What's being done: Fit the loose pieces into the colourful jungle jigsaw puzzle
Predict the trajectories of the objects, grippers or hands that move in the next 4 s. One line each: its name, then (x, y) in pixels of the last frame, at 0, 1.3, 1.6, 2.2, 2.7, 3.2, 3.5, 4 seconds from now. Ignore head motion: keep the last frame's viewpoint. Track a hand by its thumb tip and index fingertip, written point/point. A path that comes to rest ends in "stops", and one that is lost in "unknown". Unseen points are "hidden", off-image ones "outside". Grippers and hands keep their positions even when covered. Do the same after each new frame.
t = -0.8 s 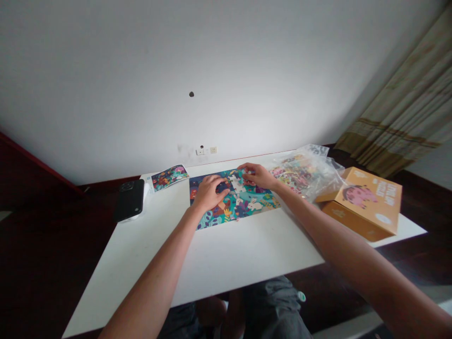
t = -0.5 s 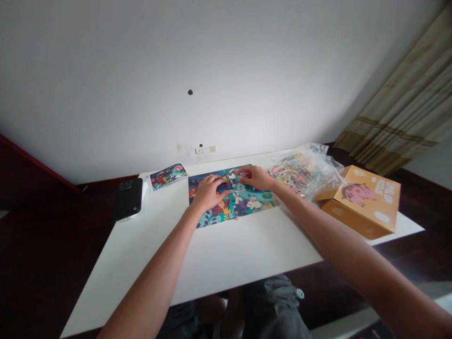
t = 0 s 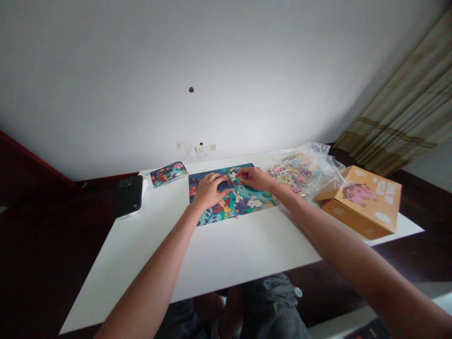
small colourful jigsaw piece: (240, 175) (244, 166) (246, 163) (247, 164) (241, 168) (237, 172) (237, 172) (235, 179)
right hand: (240, 182)/(237, 178) (240, 174)/(244, 176) (246, 171)/(248, 171) (244, 171)/(248, 171) (243, 174)/(243, 172) (239, 175)/(238, 172) (239, 175)/(237, 174) (236, 181)/(236, 181)

